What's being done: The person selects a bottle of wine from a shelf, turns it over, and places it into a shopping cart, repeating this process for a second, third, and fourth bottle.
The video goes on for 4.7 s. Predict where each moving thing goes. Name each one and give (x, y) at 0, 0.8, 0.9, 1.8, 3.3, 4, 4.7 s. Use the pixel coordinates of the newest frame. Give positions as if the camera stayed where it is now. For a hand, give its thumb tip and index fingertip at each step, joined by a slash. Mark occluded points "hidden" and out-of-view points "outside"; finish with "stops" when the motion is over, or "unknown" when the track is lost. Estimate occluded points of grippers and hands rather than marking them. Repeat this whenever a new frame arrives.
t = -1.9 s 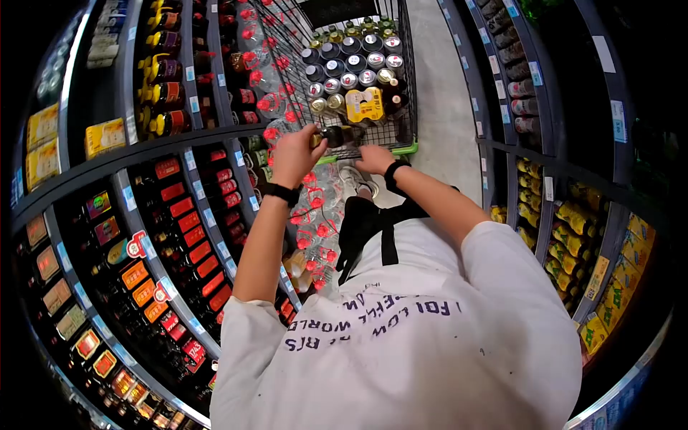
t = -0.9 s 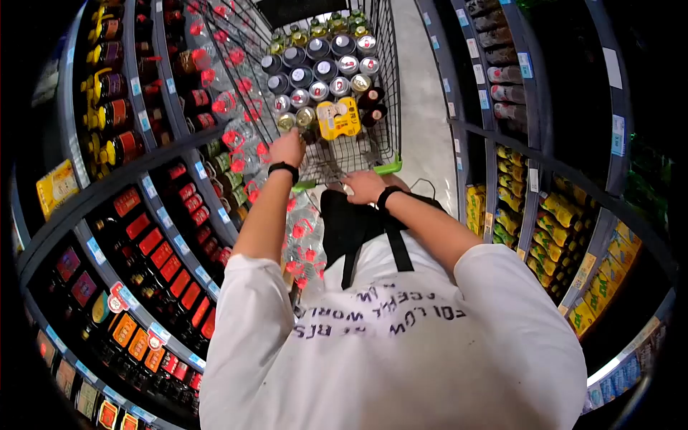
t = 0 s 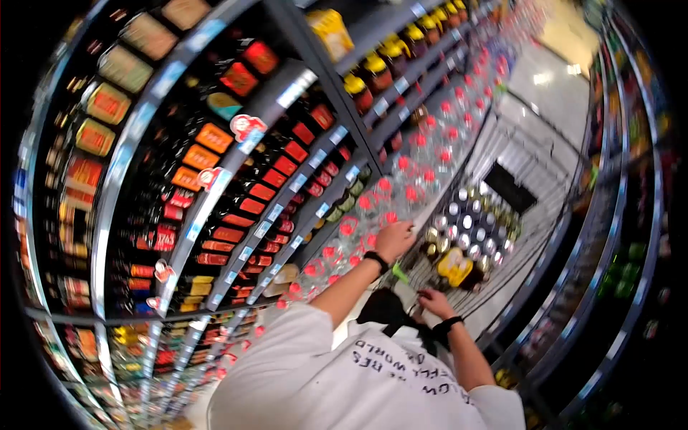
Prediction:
dark wine bottle with orange label: (209, 135) (218, 126) (217, 126) (290, 177) (361, 190) (349, 201) (355, 207)
left hand: (414, 229)/(410, 223) (178, 106)/(168, 99) (178, 109)/(169, 100) (194, 178)/(191, 149) (323, 132)/(330, 139) (281, 148)/(290, 160) (305, 144)/(311, 158)
right hand: (418, 296)/(419, 289) (329, 211)/(327, 204) (324, 207)/(324, 201) (303, 234)/(307, 185) (341, 247)/(377, 213) (334, 254)/(369, 220) (336, 264)/(369, 230)

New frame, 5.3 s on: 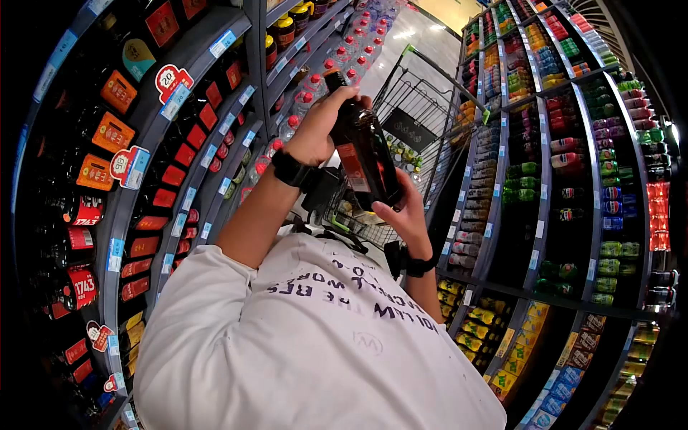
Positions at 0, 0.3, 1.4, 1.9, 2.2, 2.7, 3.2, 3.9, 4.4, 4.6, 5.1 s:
dark wine bottle with orange label: (364, 148) (365, 155) (363, 160) (394, 172) (400, 202) (368, 211) (359, 206) (353, 197) hidden hidden hidden
left hand: (353, 87)/(354, 98) (347, 87)/(351, 100) (351, 96)/(353, 107) (398, 124)/(398, 130) (396, 183)/(395, 181) (374, 212)/(371, 207) (359, 210)/(357, 207) (355, 203)/(349, 202) (218, 121)/(215, 116) (94, 107)/(88, 90) (77, 91)/(65, 86)
right hand: (370, 203)/(383, 165) (407, 196)/(378, 175) (402, 179)/(375, 177) (389, 218)/(408, 186) (400, 225)/(417, 204) (367, 221)/(369, 214) (357, 220)/(353, 214) (355, 211)/(353, 214) (336, 162)/(329, 159) (272, 139)/(264, 137) (171, 165)/(163, 163)

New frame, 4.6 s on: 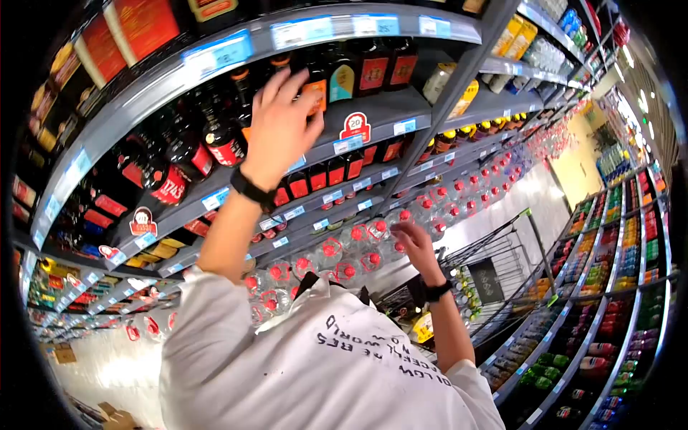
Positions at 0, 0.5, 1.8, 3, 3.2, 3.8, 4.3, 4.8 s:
dark wine bottle with orange label: (282, 107) (297, 117) (431, 249) (437, 245) (436, 243) (455, 277) (471, 345) (487, 380)
dark wine bottle with orange label: (249, 116) (249, 116) (254, 119) (251, 123) (242, 125) (396, 234) (446, 290) (476, 330)
left hand: (315, 106)/(319, 88) (303, 73)/(294, 55) (261, 120)/(233, 100) (272, 137)/(236, 112) (270, 143)/(227, 115) (397, 212)/(410, 221) (465, 271)/(473, 297) (500, 328)/(498, 339)
right hand: (399, 230)/(394, 224) (325, 192)/(318, 184) (416, 282)/(423, 255) (424, 272)/(427, 254) (424, 270)/(427, 252) (459, 296)/(444, 275) (488, 366)/(476, 340) (507, 405)/(502, 381)

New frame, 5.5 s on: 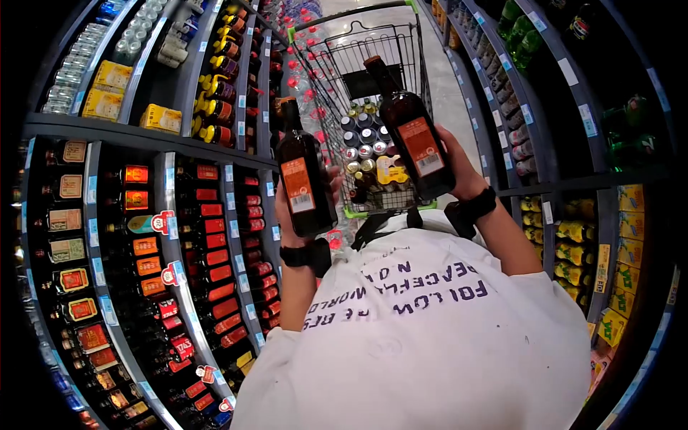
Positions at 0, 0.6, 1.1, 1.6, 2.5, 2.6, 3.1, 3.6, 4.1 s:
dark wine bottle with orange label: (414, 137) (406, 135) (405, 146) (416, 141) (430, 138) (429, 138) (424, 149) (409, 164) (429, 146)
dark wine bottle with orange label: (303, 175) (287, 201) (288, 206) (300, 203) (295, 198) (295, 199) (300, 199) (325, 195) (322, 199)
left hand: (275, 170)/(320, 155) (258, 200)/(290, 180) (259, 207)/(294, 185) (274, 207)/(306, 187) (267, 201)/(310, 177) (268, 201)/(307, 176) (280, 196)/(308, 180) (339, 218)/(316, 182) (321, 207)/(316, 185)
right hand: (436, 119)/(398, 126) (426, 123)/(395, 134) (421, 117)/(388, 135) (432, 119)/(399, 133) (453, 113)/(406, 131) (451, 116)/(409, 129) (433, 134)/(416, 145) (413, 192)/(399, 143) (422, 156)/(424, 119)

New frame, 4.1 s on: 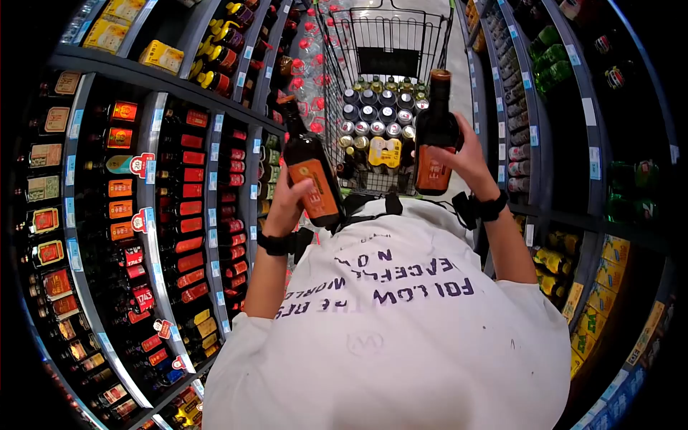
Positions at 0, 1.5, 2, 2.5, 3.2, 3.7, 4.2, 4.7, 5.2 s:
dark wine bottle with orange label: (436, 141) (382, 171) (378, 178) (379, 172) (374, 169) hidden hidden hidden hidden
dark wine bottle with orange label: (312, 170) (366, 165) (365, 169) (366, 168) (355, 164) hidden hidden hidden hidden
left hand: (309, 178)/(308, 154) (364, 172)/(367, 155) (363, 172)/(370, 160) (361, 171)/(364, 165) (353, 168)/(354, 162) (260, 186)/(257, 180) (108, 273)/(102, 277) (108, 256)/(111, 261) (93, 276)/(92, 267)
right hand: (427, 150)/(438, 113) (386, 178)/(383, 162) (383, 181)/(378, 167) (381, 177)/(379, 166) (377, 178)/(377, 163) (360, 153)/(357, 144) (223, 170)/(218, 170) (191, 203)/(188, 202) (164, 226)/(146, 208)

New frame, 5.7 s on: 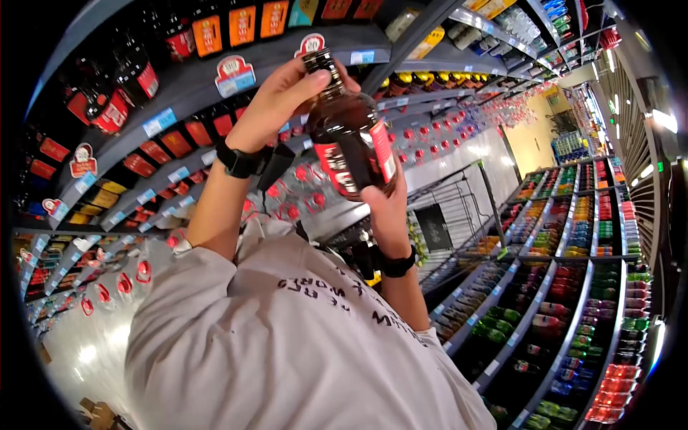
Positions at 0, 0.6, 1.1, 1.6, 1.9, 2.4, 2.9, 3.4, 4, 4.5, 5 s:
brown wine bottle with red 1743 label: (348, 135) (388, 173) (407, 210) (401, 208) (409, 211) (411, 217) (415, 224) (403, 268) (360, 304) (361, 293) (352, 289)
left hand: (328, 69)/(346, 75) (395, 124)/(405, 139) (424, 151)/(434, 172) (412, 157)/(421, 173) (418, 153)/(429, 173) (424, 170)/(430, 187) (427, 171)/(436, 190) (431, 233)/(432, 233) (394, 299)/(396, 299) (384, 311)/(385, 305) (368, 304)/(368, 299)
right hand: (361, 183)/(376, 142) (388, 209)/(410, 186) (423, 236)/(414, 221) (404, 229)/(415, 220) (447, 237)/(401, 226) (403, 235)/(424, 223) (442, 241)/(403, 229) (443, 291)/(425, 273) (388, 318)/(381, 312) (376, 311)/(376, 308) (366, 308)/(361, 307)

